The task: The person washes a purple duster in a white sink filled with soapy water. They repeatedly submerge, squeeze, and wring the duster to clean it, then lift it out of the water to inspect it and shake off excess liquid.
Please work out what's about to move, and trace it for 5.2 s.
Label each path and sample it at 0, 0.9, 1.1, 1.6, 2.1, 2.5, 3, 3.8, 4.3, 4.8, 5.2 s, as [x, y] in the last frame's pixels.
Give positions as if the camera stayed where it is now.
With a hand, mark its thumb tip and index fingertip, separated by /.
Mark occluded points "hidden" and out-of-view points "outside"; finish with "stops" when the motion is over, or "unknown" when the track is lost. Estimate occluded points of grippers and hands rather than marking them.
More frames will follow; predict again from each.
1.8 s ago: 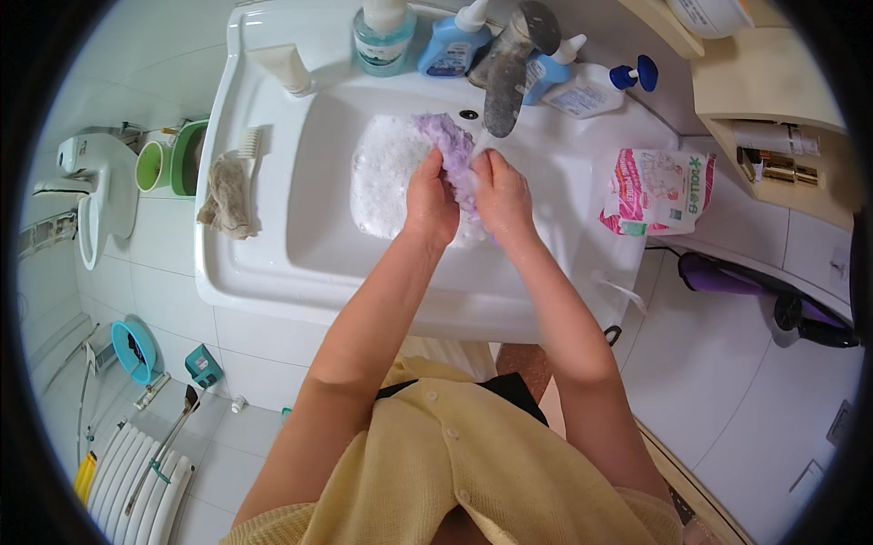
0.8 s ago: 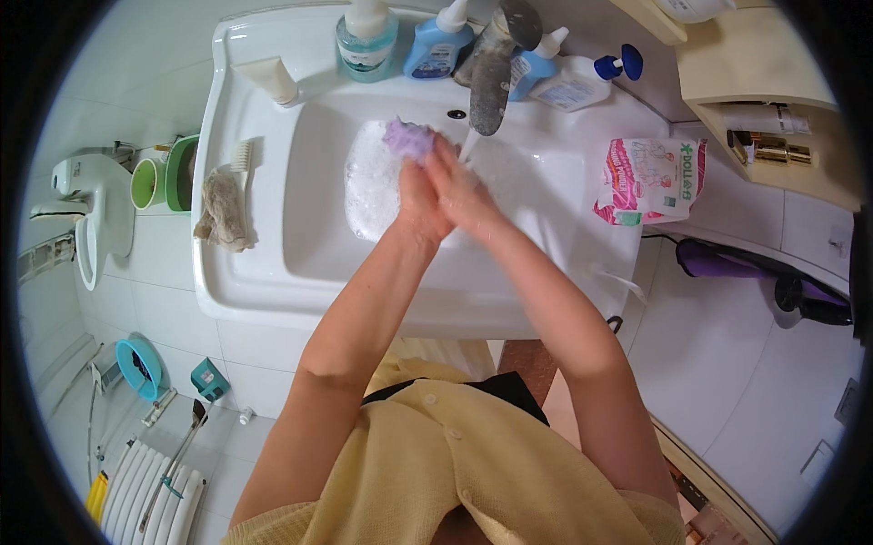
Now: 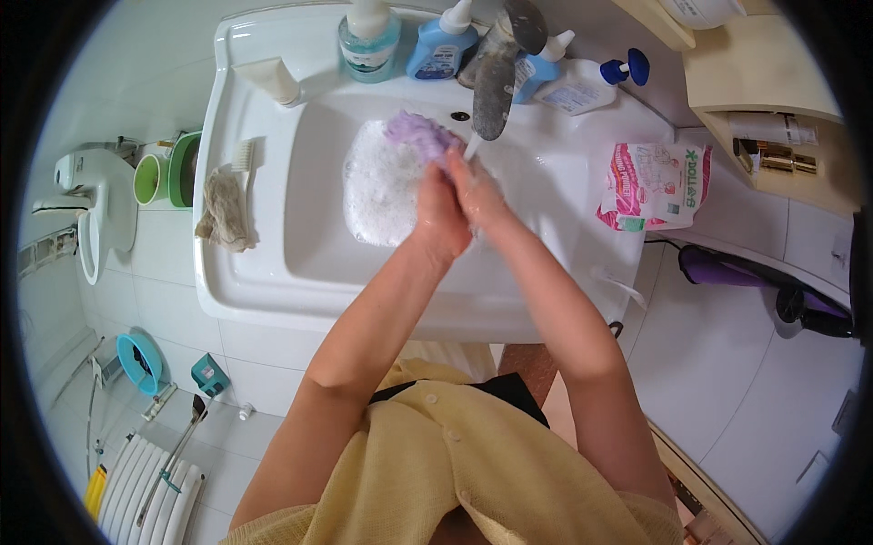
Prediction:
purple fluffy duster with handle: [439, 150] [469, 203] [467, 196] [472, 196] [447, 170] [448, 173] [478, 204] [470, 184] [454, 155] [448, 172] [469, 179]
left hand: [443, 157]/[471, 147] [491, 216]/[489, 219] [490, 212]/[487, 213] [451, 169]/[483, 163] [418, 134]/[437, 128] [438, 144]/[450, 143] [419, 126]/[445, 126] [433, 128]/[466, 131] [412, 112]/[445, 110] [403, 120]/[434, 120] [447, 137]/[457, 132]
right hand: [455, 150]/[460, 136] [452, 115]/[445, 141] [455, 105]/[452, 131] [453, 154]/[451, 147] [485, 214]/[491, 193] [486, 212]/[488, 200] [494, 220]/[505, 233] [478, 187]/[485, 210] [459, 150]/[458, 154] [443, 155]/[445, 178] [467, 159]/[472, 178]

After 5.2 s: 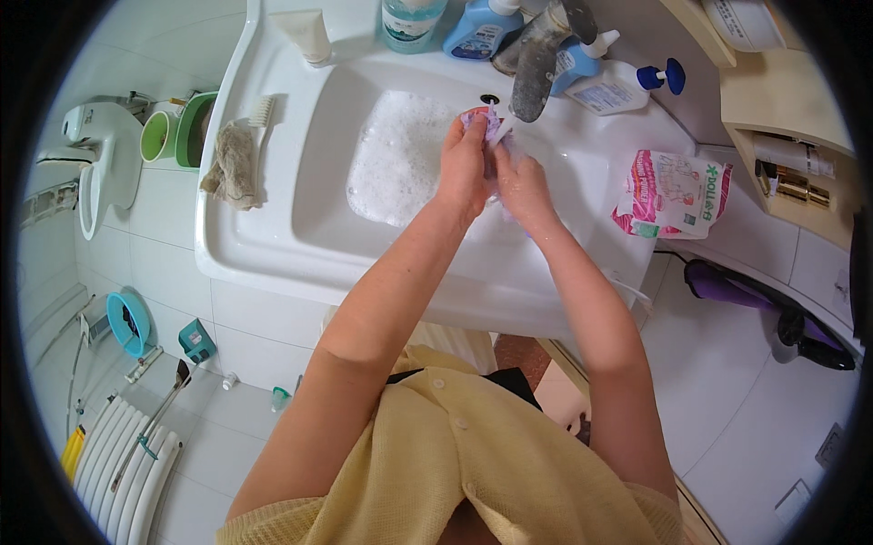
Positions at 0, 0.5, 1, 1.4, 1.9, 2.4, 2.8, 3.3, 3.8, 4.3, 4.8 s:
purple fluffy duster with handle: [492, 163] [487, 197] [504, 194] [505, 195] [477, 153] [514, 185] [458, 129] [512, 182] [524, 198] [489, 150] [509, 176]
left hand: [476, 118]/[486, 116] [444, 125]/[469, 135] [475, 96]/[492, 116] [467, 109]/[494, 114] [428, 100]/[462, 83] [457, 118]/[494, 109] [388, 83]/[423, 67] [472, 133]/[472, 122] [476, 135]/[509, 138] [463, 111]/[463, 104] [471, 112]/[493, 122]
right hand: [493, 143]/[494, 164] [491, 164]/[480, 186] [518, 169]/[497, 188] [518, 180]/[512, 193] [489, 157]/[495, 146] [536, 162]/[518, 164] [471, 97]/[457, 105] [535, 163]/[500, 177] [547, 192]/[533, 193] [502, 146]/[493, 162] [527, 137]/[498, 152]

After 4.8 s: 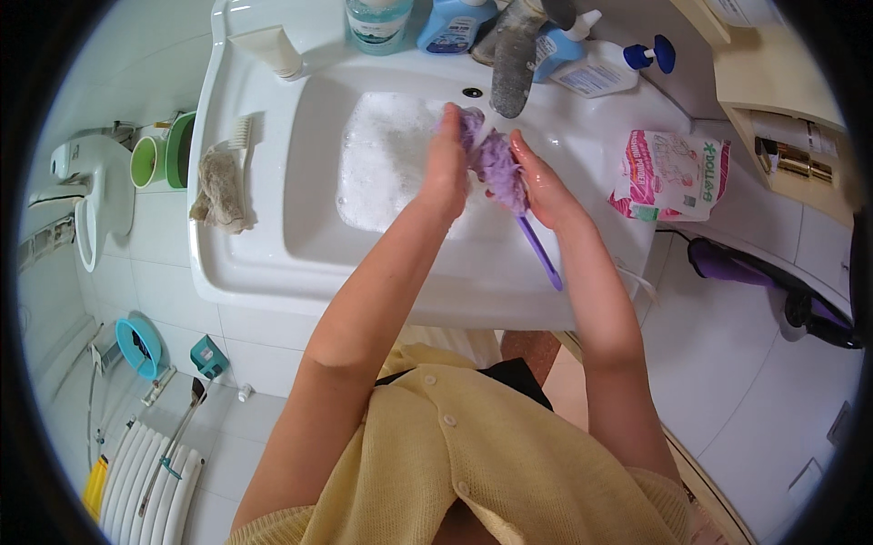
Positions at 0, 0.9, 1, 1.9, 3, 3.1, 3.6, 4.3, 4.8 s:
purple fluffy duster with handle: [499, 170] [497, 199] [495, 200] [485, 167] [478, 152] [469, 147] [455, 155] [454, 159] [445, 131]
left hand: [453, 108]/[478, 115] [477, 163]/[513, 176] [494, 172]/[515, 186] [455, 148]/[483, 152] [460, 124]/[493, 114] [462, 129]/[493, 119] [450, 138]/[476, 122] [442, 138]/[470, 129] [373, 107]/[406, 87]
right hand: [515, 129]/[487, 146] [462, 119]/[454, 123] [459, 122]/[445, 137] [478, 113]/[476, 120] [480, 119]/[475, 116] [476, 125]/[474, 120] [470, 161]/[458, 124] [457, 173]/[454, 141] [482, 133]/[482, 135]

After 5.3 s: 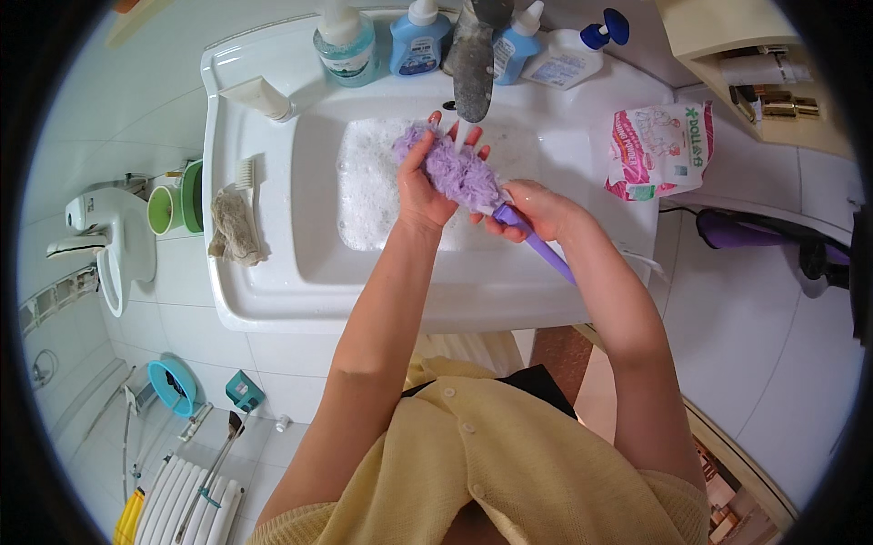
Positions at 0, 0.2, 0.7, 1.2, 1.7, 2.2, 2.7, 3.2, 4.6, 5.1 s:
purple fluffy duster with handle: [465, 178] [467, 179] [441, 145] [435, 151] [467, 184] [440, 165] [439, 166] [455, 162] [455, 187] [472, 203]
left hand: [424, 129]/[441, 118] [418, 128]/[439, 128] [383, 119]/[432, 106] [430, 142]/[460, 123] [452, 157]/[480, 146] [426, 150]/[446, 128] [418, 142]/[440, 121] [418, 158]/[453, 137] [414, 163]/[448, 140] [438, 161]/[476, 152]
right hand: [490, 182]/[478, 214] [489, 141]/[478, 163] [450, 133]/[460, 144] [448, 141]/[456, 139] [446, 157]/[457, 125] [439, 184]/[439, 141] [439, 181]/[432, 145] [440, 203]/[437, 146] [446, 197]/[441, 151] [458, 160]/[447, 134]

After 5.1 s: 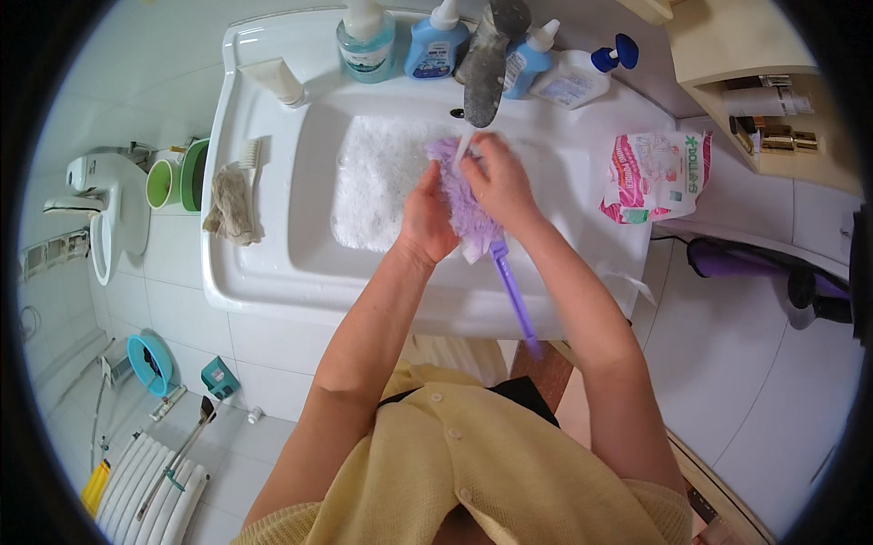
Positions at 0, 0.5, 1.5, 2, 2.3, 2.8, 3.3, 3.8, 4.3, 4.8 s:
purple fluffy duster with handle: [469, 208] [454, 183] [432, 182] [414, 180] [419, 188] [411, 166] [477, 104] [483, 172] [493, 168] [502, 147]
left hand: [440, 164]/[479, 160] [422, 148]/[456, 134] [387, 162]/[422, 141] [352, 118]/[389, 118] [364, 94]/[384, 132] [361, 70]/[380, 89] [437, 177]/[443, 136] [485, 210]/[485, 184] [515, 224]/[510, 197] [524, 205]/[513, 183]
right hand: [460, 165]/[453, 139] [442, 187]/[438, 150] [484, 153]/[477, 108] [436, 137]/[426, 167] [429, 142]/[415, 172] [426, 117]/[405, 168] [473, 81]/[429, 86] [618, 36]/[565, 88] [635, 23]/[571, 96] [609, 23]/[543, 59]

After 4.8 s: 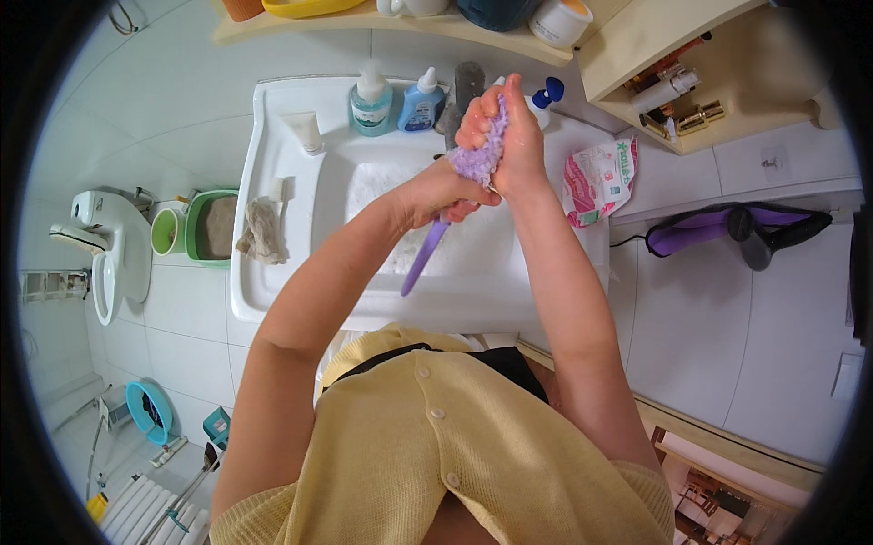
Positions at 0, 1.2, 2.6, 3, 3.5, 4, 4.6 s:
purple fluffy duster with handle: [473, 163] [451, 173] [449, 184] [452, 177] [450, 168] [455, 173] [487, 195]
left hand: [493, 203]/[484, 189] [436, 143]/[469, 167] [446, 140]/[474, 180] [442, 142]/[466, 180] [434, 139]/[465, 174] [447, 156]/[474, 192] [502, 220]/[496, 202]
right hand: [525, 77]/[492, 106] [479, 156]/[478, 148] [467, 171]/[464, 161] [477, 160]/[478, 154] [493, 149]/[476, 153] [530, 120]/[516, 109] [526, 93]/[515, 155]

